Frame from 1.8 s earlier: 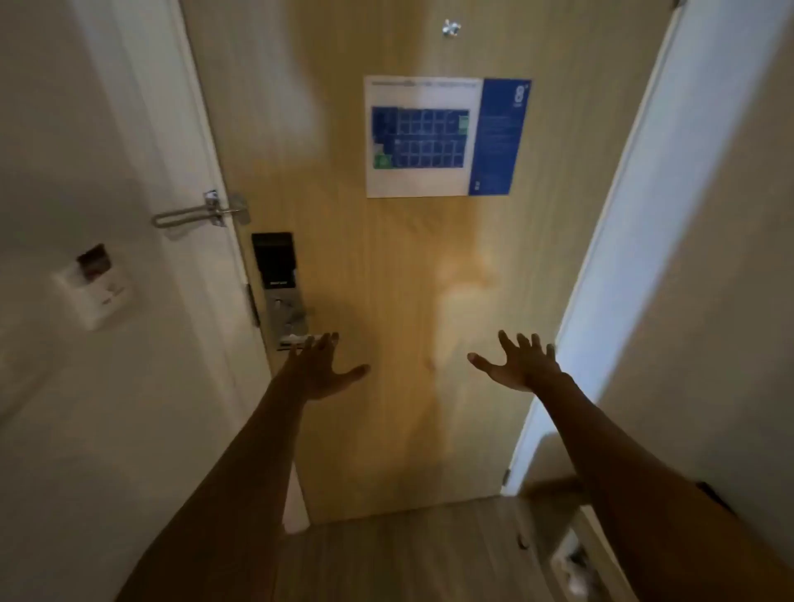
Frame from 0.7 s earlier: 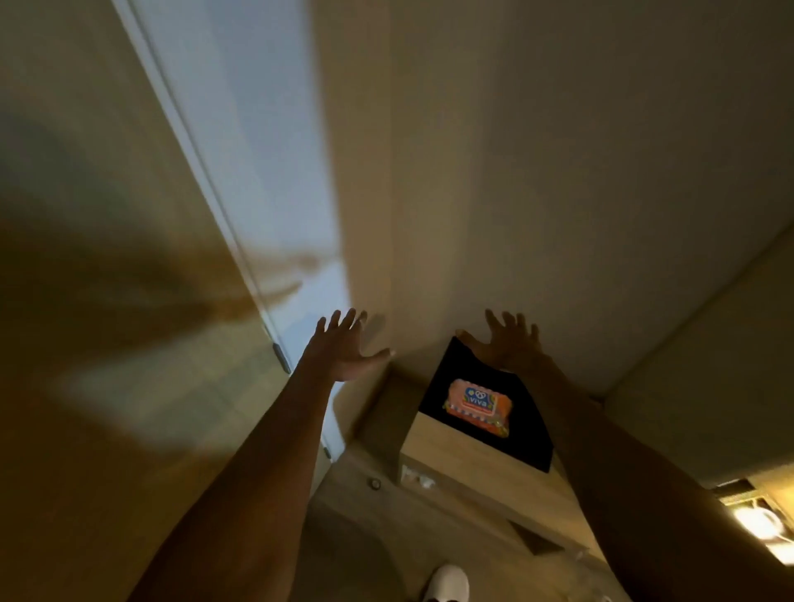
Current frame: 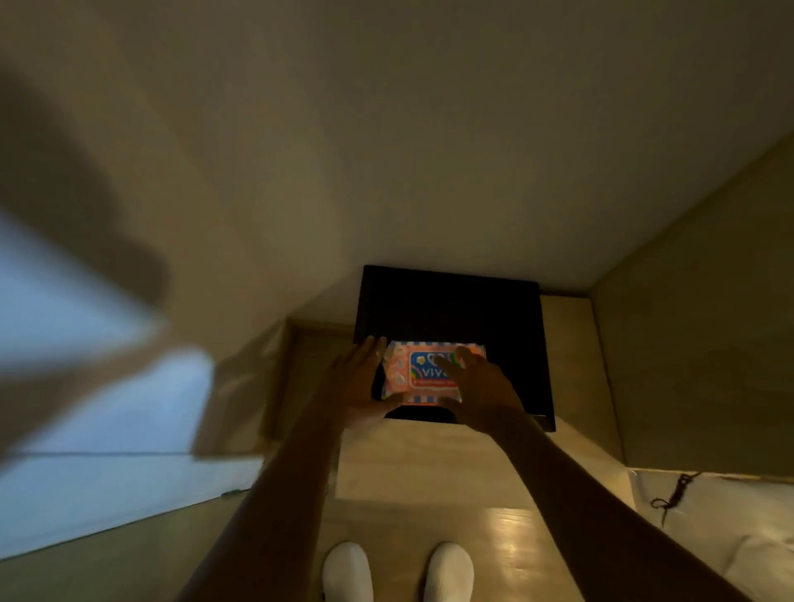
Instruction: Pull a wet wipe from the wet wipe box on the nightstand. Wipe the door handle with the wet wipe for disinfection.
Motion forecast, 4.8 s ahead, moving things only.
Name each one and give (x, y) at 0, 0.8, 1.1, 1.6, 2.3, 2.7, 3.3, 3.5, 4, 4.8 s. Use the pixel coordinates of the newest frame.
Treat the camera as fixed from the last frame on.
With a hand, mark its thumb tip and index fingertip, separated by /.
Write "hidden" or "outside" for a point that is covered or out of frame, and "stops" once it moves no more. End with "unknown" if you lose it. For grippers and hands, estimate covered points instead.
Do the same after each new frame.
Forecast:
orange wet wipe pack with flip lid: (431, 374) (431, 375) (436, 376) (432, 377) (437, 376) (440, 375) (443, 379) (445, 385) stops
white wet wipe: hidden hidden hidden hidden (442, 339) (456, 323) (479, 298) (514, 292) hidden hidden
left hand: (408, 395)/(382, 334) (410, 403)/(394, 354) (417, 387)/(397, 356) (411, 391)/(403, 340) (420, 394)/(407, 343) (425, 396)/(416, 345) (412, 381)/(403, 332) (412, 360)/(393, 300) unknown
right hand: (440, 396)/(442, 352) (442, 378)/(440, 348) (442, 315)/(452, 313) (419, 369)/(428, 348) (446, 313)/(448, 314) (473, 281)/(474, 283) (513, 241)/(513, 248) (555, 192)/(558, 204) unknown

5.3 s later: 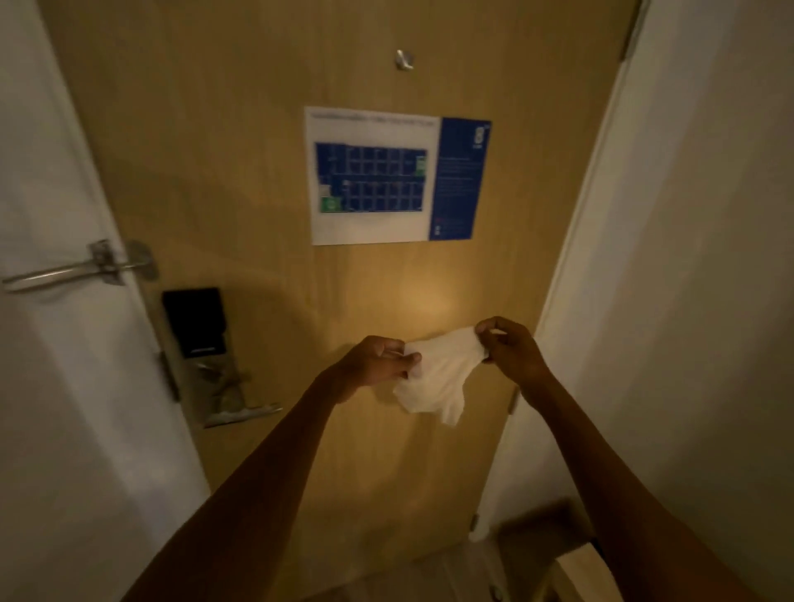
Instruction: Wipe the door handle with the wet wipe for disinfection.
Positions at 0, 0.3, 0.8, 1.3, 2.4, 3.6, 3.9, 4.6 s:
white wet wipe: (438, 371) (325, 408) (269, 416) (265, 426) (261, 459) (247, 420) (222, 421) (239, 426)
left hand: (421, 360)/(415, 359) (328, 350)/(327, 352) (264, 397)/(259, 373) (252, 411)/(243, 383) (232, 438)/(229, 439) (219, 400)/(213, 401) (205, 406)/(203, 408) (204, 414)/(205, 406)
right hand: (479, 329)/(473, 336) (373, 349)/(369, 345) (295, 384)/(296, 357) (288, 380)/(282, 367) (274, 417)/(279, 417) (269, 390)/(275, 389) (225, 408)/(230, 388) (223, 435)/(219, 415)

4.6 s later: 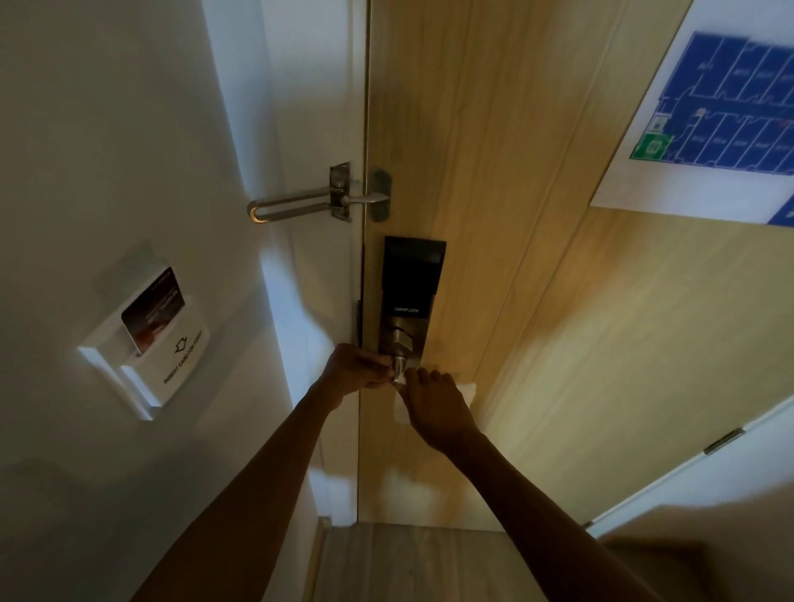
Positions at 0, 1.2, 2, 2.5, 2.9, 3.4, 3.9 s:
right hand: (405, 402)/(406, 382) (411, 401)/(409, 382) (412, 404)/(415, 381) (418, 417)/(415, 388) (413, 405)/(413, 378) (421, 402)/(425, 382) (435, 405)/(436, 383)

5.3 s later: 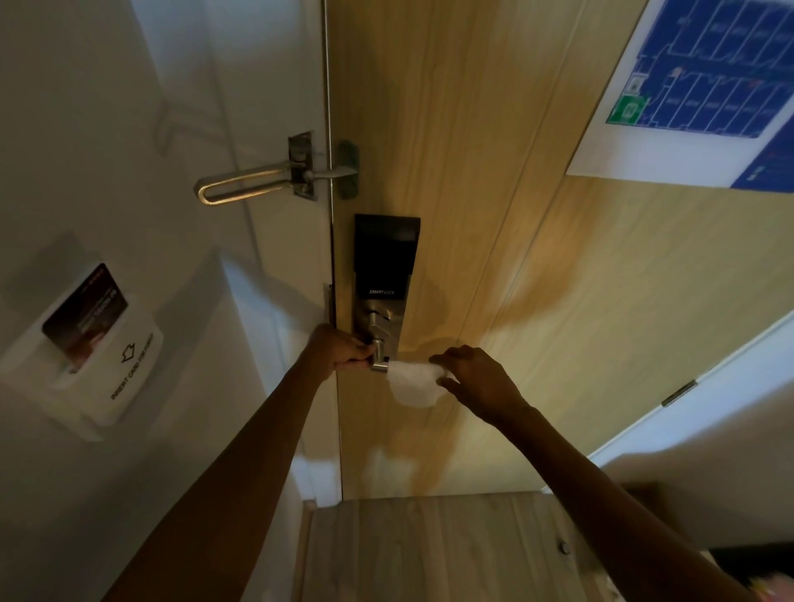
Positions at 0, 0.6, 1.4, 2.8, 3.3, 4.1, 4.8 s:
white wet wipe: (417, 382) (407, 385) (408, 378) (399, 372) (395, 376) (400, 375) (406, 373)
right hand: (441, 379)/(434, 358) (434, 384)/(426, 364) (419, 378)/(424, 361) (416, 378)/(421, 374) (388, 371)/(394, 364) (396, 376)/(399, 365) (414, 380)/(415, 365)

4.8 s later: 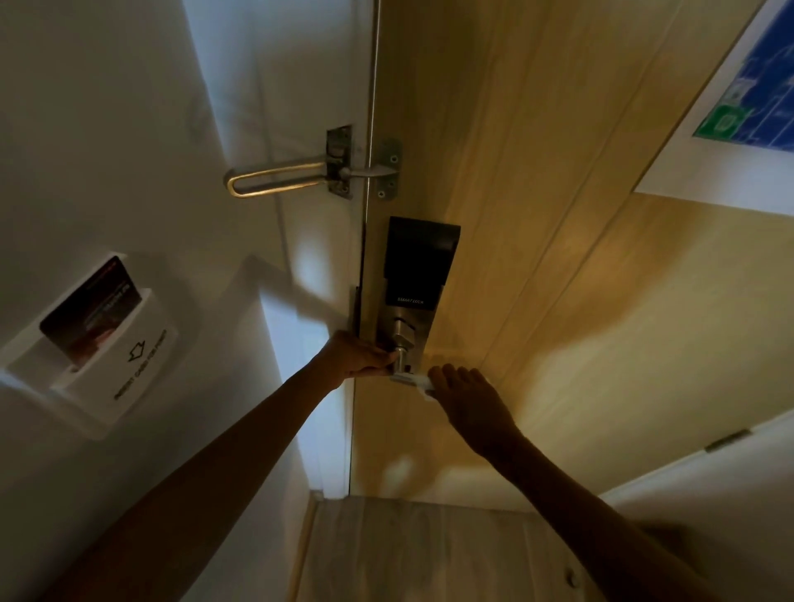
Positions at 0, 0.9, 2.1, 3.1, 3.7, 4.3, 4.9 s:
white wet wipe: (427, 386) (405, 380) (408, 386) (426, 389) (411, 382) (427, 385) (403, 378)
right hand: (435, 394)/(437, 378) (404, 386)/(408, 375) (406, 384)/(409, 374) (424, 389)/(429, 376) (424, 398)/(432, 393) (443, 407)/(451, 399) (415, 395)/(423, 398)

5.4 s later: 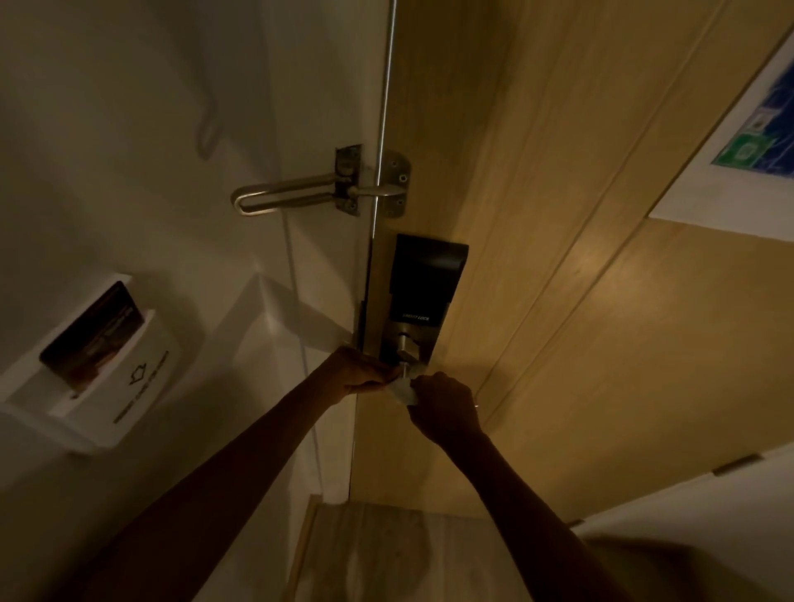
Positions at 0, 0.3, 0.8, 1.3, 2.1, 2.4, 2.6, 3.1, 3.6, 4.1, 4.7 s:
white wet wipe: (403, 389) (421, 404) (421, 395) (406, 392) (404, 390) (414, 402) (409, 398) (424, 403) (470, 408) (445, 395) (443, 400)
right hand: (413, 404)/(421, 404) (408, 420)/(424, 381) (426, 411)/(423, 389) (405, 405)/(407, 387) (402, 401)/(403, 387) (416, 400)/(420, 392) (415, 408)/(414, 392) (429, 409)/(434, 393) (476, 418)/(473, 397) (456, 396)/(448, 382) (452, 401)/(448, 392)

